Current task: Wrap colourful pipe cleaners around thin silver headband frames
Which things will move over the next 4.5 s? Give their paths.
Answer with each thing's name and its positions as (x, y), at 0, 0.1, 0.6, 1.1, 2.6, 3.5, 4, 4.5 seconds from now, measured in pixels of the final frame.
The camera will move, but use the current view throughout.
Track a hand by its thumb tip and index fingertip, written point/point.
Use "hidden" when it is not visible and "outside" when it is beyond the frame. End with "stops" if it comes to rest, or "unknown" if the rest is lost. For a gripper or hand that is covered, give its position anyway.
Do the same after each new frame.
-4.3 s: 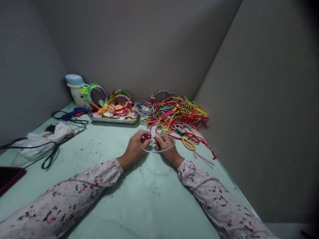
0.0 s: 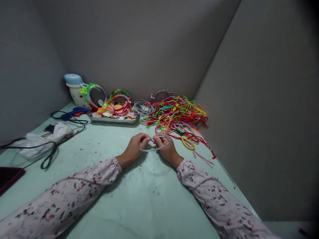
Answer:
thin silver headband frame: (155, 149) (155, 149) (155, 148) (155, 144) (125, 111) (139, 118) (147, 120) (147, 121)
pink pipe cleaner: (159, 133) (159, 133) (157, 135) (158, 134) (159, 135) (168, 146) (169, 153) (170, 154)
left hand: (150, 138)/(150, 141) (150, 138)/(150, 142) (149, 137)/(149, 141) (150, 137)/(149, 142) (142, 131)/(140, 133) (151, 140)/(149, 141) (154, 140)/(151, 144) (154, 139)/(151, 146)
right hand: (155, 137)/(153, 141) (155, 137)/(153, 141) (157, 134)/(156, 136) (160, 133)/(157, 134) (179, 126)/(170, 129) (162, 132)/(159, 132) (157, 136)/(157, 141) (158, 135)/(156, 141)

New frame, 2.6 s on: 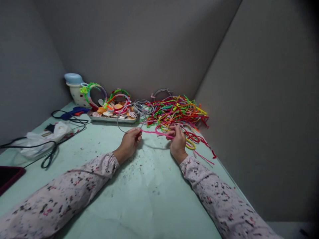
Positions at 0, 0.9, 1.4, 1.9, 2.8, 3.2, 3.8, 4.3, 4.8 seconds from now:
thin silver headband frame: (125, 110) (139, 117) (147, 119) (147, 120) (148, 128) (150, 122) (153, 127) (155, 135) (154, 147)
pink pipe cleaner: (159, 133) (168, 145) (169, 152) (170, 152) (171, 151) (168, 149) (165, 140) (165, 134) (164, 135)
left hand: (142, 130)/(140, 132) (151, 139)/(149, 140) (154, 139)/(151, 143) (154, 138)/(151, 144) (154, 143)/(153, 142) (153, 141)/(151, 140) stops
right hand: (179, 125)/(171, 128) (162, 130)/(159, 131) (157, 134)/(157, 140) (158, 134)/(156, 140) (157, 134)/(156, 140) (156, 134)/(157, 141) (156, 134)/(157, 142) (157, 136)/(155, 142) (156, 138)/(152, 139)

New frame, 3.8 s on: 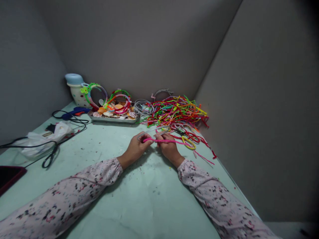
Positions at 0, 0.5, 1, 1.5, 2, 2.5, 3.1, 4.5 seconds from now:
thin silver headband frame: (154, 128) (155, 136) (155, 148) (156, 147) (155, 142) (154, 121) (152, 120) (157, 135)
pink pipe cleaner: (166, 141) (166, 136) (165, 136) (165, 136) (167, 137) (164, 123) (158, 119) (161, 122)
left hand: (153, 141)/(151, 141) (153, 140)/(149, 142) (153, 140)/(149, 141) (154, 140)/(150, 141) (153, 139)/(150, 142) (151, 126)/(149, 131) (147, 121)/(145, 125) (149, 123)/(149, 126)
right hand: (157, 135)/(158, 143) (157, 137)/(156, 143) (156, 139)/(153, 140) (157, 139)/(152, 141) (156, 137)/(154, 142) (155, 124)/(154, 132) (151, 120)/(150, 128) (151, 124)/(150, 128)

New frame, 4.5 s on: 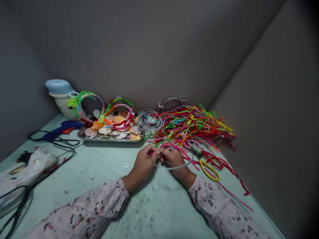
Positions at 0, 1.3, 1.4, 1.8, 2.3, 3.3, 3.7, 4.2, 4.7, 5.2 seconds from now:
thin silver headband frame: (172, 169) (159, 141) (158, 140) (159, 140) (161, 145) (165, 179) (160, 183) (156, 185) (153, 189) (162, 182)
pink pipe cleaner: (177, 148) (173, 139) (173, 139) (171, 140) (170, 142) (169, 139) (171, 140) (171, 144) (170, 146) (173, 144)
left hand: (161, 152)/(161, 156) (158, 152)/(156, 156) (158, 152)/(156, 156) (159, 153)/(157, 156) (162, 155)/(157, 159) (160, 151)/(156, 152) (158, 149)/(155, 152) (156, 151)/(153, 155) (154, 153)/(152, 155) (157, 152)/(155, 145)
right hand: (161, 150)/(161, 155) (159, 155)/(158, 142) (161, 154)/(160, 142) (164, 150)/(162, 141) (166, 147)/(164, 142) (164, 150)/(161, 151) (162, 152)/(161, 152) (161, 155)/(159, 154) (161, 156)/(157, 156) (164, 151)/(162, 153)

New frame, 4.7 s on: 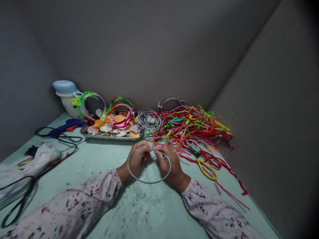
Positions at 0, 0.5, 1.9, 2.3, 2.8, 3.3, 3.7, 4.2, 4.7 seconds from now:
thin silver headband frame: (149, 183) (158, 177) (168, 183) (168, 177) (166, 177) (168, 181) (167, 179) (166, 180) (166, 186)
pink pipe cleaner: (166, 143) (170, 141) (180, 159) stops
left hand: (151, 149)/(149, 151) (154, 148)/(152, 142) (164, 164)/(164, 159) stops
right hand: (157, 152)/(154, 152) (160, 147)/(159, 150) (170, 162)/(168, 164) stops

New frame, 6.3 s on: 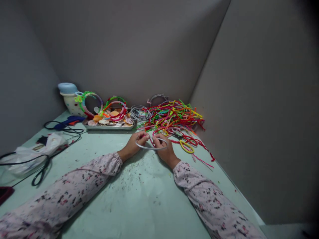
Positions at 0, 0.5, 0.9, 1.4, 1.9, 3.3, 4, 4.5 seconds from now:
thin silver headband frame: (152, 149) (151, 149) (151, 149) (151, 147) (151, 149) (150, 155) stops
pink pipe cleaner: (156, 136) (155, 137) (155, 138) (155, 139) (154, 141) (152, 144) (155, 153) (155, 154)

